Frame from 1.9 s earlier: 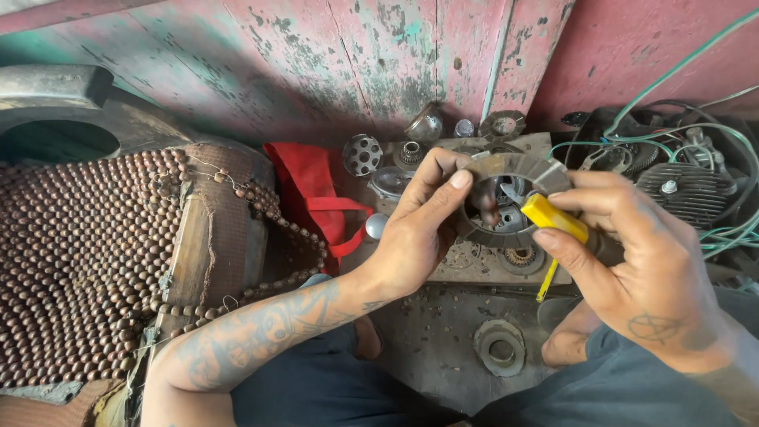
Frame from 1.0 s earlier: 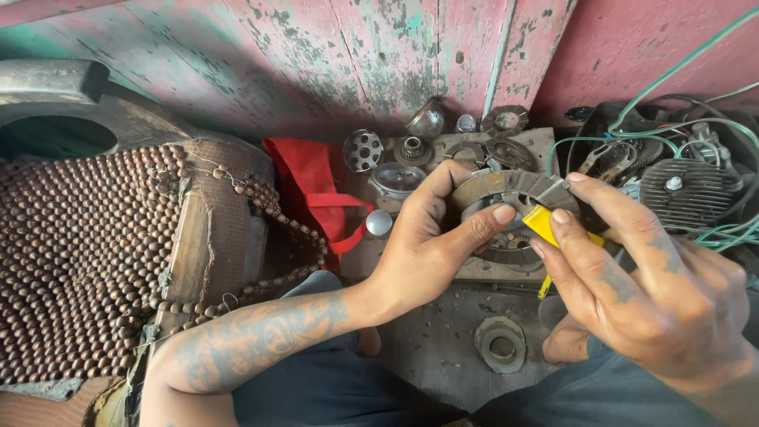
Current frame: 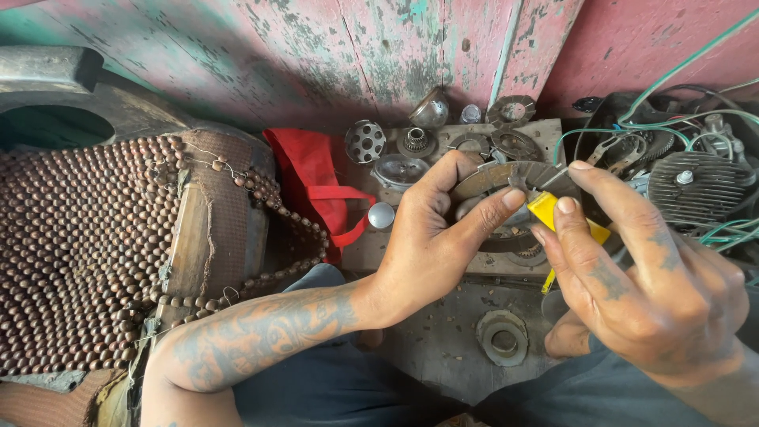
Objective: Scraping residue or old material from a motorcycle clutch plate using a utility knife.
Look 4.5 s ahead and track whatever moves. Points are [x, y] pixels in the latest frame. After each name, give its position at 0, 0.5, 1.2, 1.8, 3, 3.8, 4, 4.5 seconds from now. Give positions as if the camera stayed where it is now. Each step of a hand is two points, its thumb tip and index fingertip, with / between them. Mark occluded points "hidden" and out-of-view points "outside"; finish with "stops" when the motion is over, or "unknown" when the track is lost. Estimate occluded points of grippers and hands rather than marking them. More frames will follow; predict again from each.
ring-shaped clutch plate: [515, 179] [517, 180] [535, 173] [530, 178] [514, 193] [517, 179] stops
yellow utility knife: [553, 212] [665, 195] [580, 219] [562, 219] [560, 204] [559, 221] [556, 219] [555, 212]
left hand: [516, 196]/[488, 203] [496, 186]/[472, 204] [496, 189]/[507, 190] [496, 198]/[496, 203] [525, 196]/[492, 216] [515, 204]/[497, 190] [519, 203]/[492, 195] [516, 193]/[492, 197]
right hand: [541, 225]/[562, 203] [627, 205]/[668, 172] [569, 222]/[586, 199] [556, 228]/[571, 207] [556, 224]/[572, 196] [554, 233]/[574, 210] [552, 231]/[573, 210] [544, 228]/[567, 210]

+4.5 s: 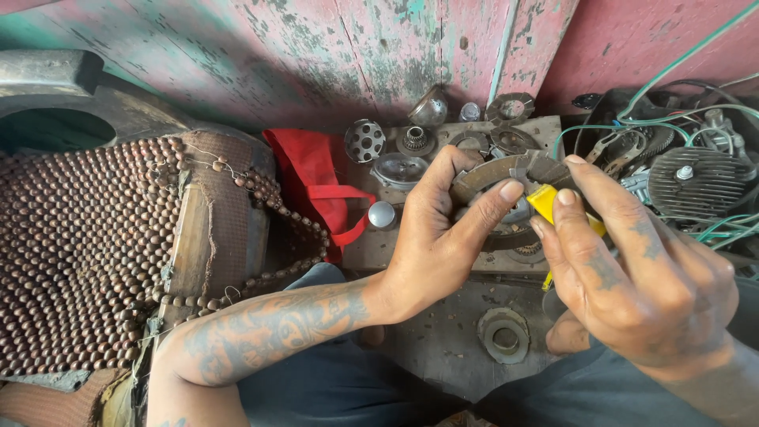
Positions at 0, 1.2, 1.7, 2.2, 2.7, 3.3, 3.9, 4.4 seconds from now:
ring-shaped clutch plate: [515, 172] [541, 176] [530, 176] [523, 175] [518, 174] [512, 173] stops
yellow utility knife: [551, 205] [580, 224] [562, 218] [558, 217] [555, 208] stops
left hand: [512, 187]/[489, 192] [503, 180]/[529, 182] [508, 186]/[497, 199] [518, 203]/[495, 195] [522, 195]/[486, 198] [517, 193]/[483, 196] [514, 192]/[477, 194] [516, 197]/[481, 190]
right hand: [541, 222]/[564, 203] [563, 223]/[582, 201] [554, 232]/[573, 205] [550, 227]/[570, 202] [547, 222]/[566, 203] stops

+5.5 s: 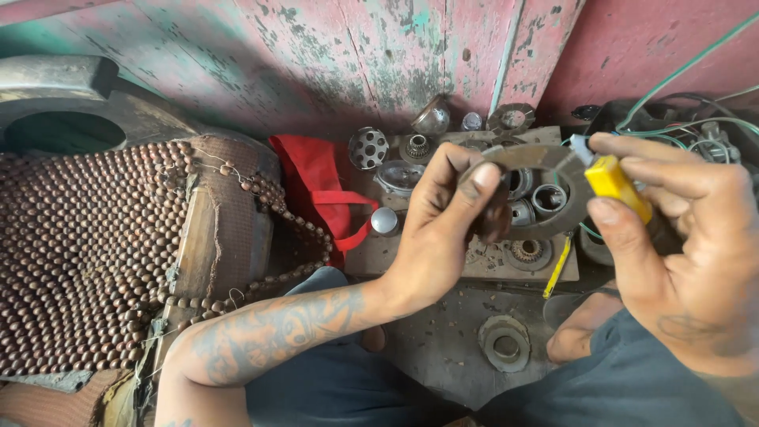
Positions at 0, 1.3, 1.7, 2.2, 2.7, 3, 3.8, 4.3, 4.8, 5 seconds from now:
ring-shaped clutch plate: [531, 161] [525, 177] [528, 176] [524, 184] [523, 180] [517, 184] [518, 187] [512, 181] [525, 188] [521, 186]
yellow utility knife: [618, 190] [562, 212] [557, 216] [557, 210] [554, 216] [547, 213] [547, 212] [557, 223] [548, 227] [544, 223]
left hand: [491, 176]/[475, 194] [515, 196]/[498, 196] [524, 203]/[497, 194] [526, 197]/[488, 205] [515, 209]/[492, 198] [516, 202]/[494, 200] [517, 206]/[495, 201] [489, 207]/[479, 195] [517, 217]/[492, 205] [517, 212]/[486, 204]
right hand: [596, 206]/[633, 174] [556, 220]/[572, 208] [550, 228]/[565, 206] [549, 223]/[561, 204] [548, 226]/[558, 205] [543, 225]/[550, 205] [542, 226]/[547, 203] [554, 231]/[570, 215] [540, 240]/[551, 216] [541, 238]/[548, 212]

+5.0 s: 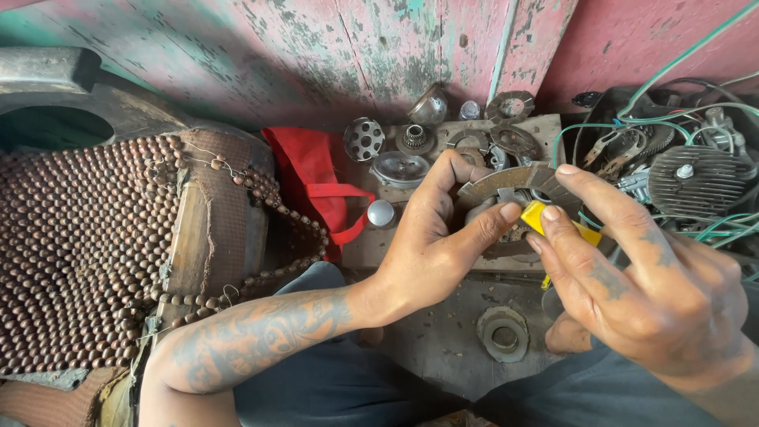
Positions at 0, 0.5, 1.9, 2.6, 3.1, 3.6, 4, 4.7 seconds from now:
ring-shaped clutch plate: [517, 181] [521, 162] [515, 177] [508, 178] [506, 178] [516, 179] [505, 181] [494, 182]
yellow utility knife: [542, 219] [584, 211] [545, 215] [549, 213] [544, 215] [547, 219] [539, 215] [532, 205]
left hand: [513, 209]/[481, 201] [479, 181]/[471, 189] [505, 201]/[483, 200] [505, 204]/[475, 204] [507, 203]/[474, 201] [513, 207]/[482, 203] [507, 202]/[465, 205] [499, 195]/[452, 204]
right hand: [539, 235]/[547, 207] [569, 225]/[605, 179] [539, 225]/[552, 205] [547, 228]/[554, 203] [544, 221]/[553, 207] [543, 229]/[556, 212] [538, 224]/[544, 209] [527, 223]/[534, 201]

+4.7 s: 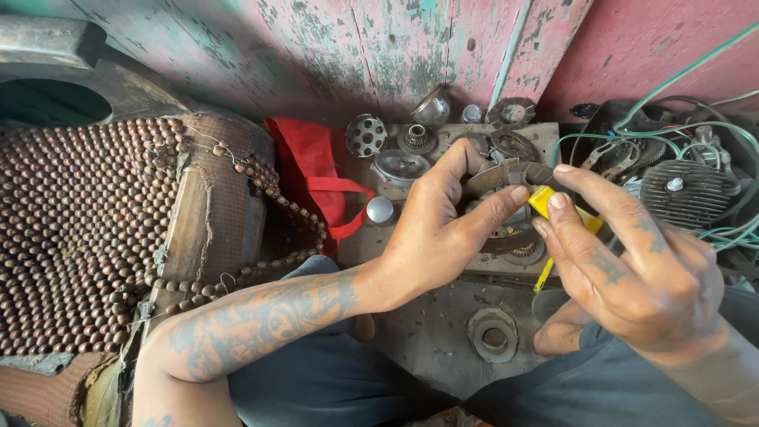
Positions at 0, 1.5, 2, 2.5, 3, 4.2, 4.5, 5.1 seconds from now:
ring-shaped clutch plate: [517, 177] [530, 179] [527, 178] [537, 165] [544, 179] [531, 186] [514, 198] [554, 180]
yellow utility knife: [549, 203] [554, 208] [555, 200] [590, 214] [574, 219] [552, 215] [555, 196] [592, 223]
left hand: [521, 190]/[474, 197] [524, 200]/[495, 199] [527, 187]/[483, 199] [496, 176]/[499, 185] [507, 183]/[514, 194] [527, 198]/[497, 204] [528, 200]/[488, 213] [515, 186]/[522, 196]
right hand: [542, 220]/[552, 198] [550, 220]/[562, 197] [545, 218]/[561, 193] [574, 220]/[603, 191] [567, 225]/[586, 206] [539, 224]/[556, 205] [546, 214]/[572, 186] [576, 236]/[590, 204]

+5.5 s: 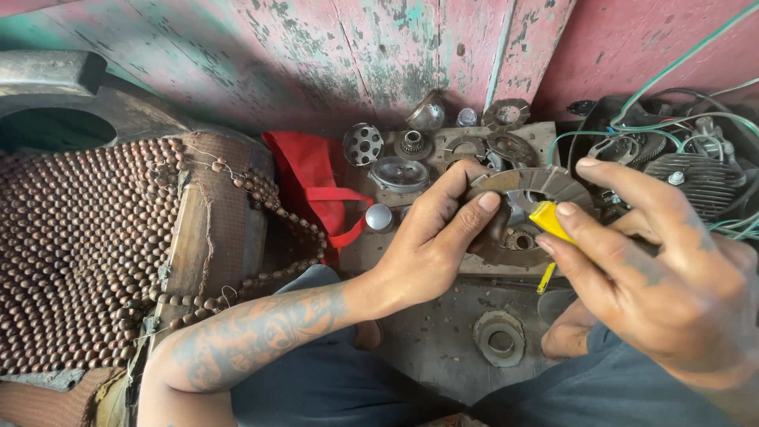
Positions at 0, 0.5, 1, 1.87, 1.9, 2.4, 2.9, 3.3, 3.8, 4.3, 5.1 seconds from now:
ring-shaped clutch plate: [529, 184] [514, 195] [519, 197] [501, 205] [502, 205] [514, 205] [506, 207] [517, 192] [514, 186] [511, 186] [507, 188]
yellow utility knife: [554, 222] [541, 231] [544, 230] [543, 220] [544, 220] [541, 238] [544, 222] [550, 235] [543, 223] [538, 219] [539, 212]
left hand: [492, 195]/[493, 209] [504, 219]/[493, 219] [514, 219]/[496, 217] [512, 215]/[483, 230] [513, 216]/[484, 230] [510, 226]/[497, 225] [515, 215]/[489, 232] [510, 217]/[475, 213] [511, 211]/[480, 209] [510, 206]/[468, 214] [508, 199]/[478, 212]
right hand: [548, 235]/[566, 208] [533, 245]/[548, 220] [539, 240]/[551, 222] [534, 235]/[550, 215] [534, 235]/[550, 214] [537, 250]/[548, 224] [538, 240]/[553, 216] [546, 244]/[564, 225] [534, 232]/[554, 213] [531, 232]/[545, 209] [530, 220]/[547, 205]

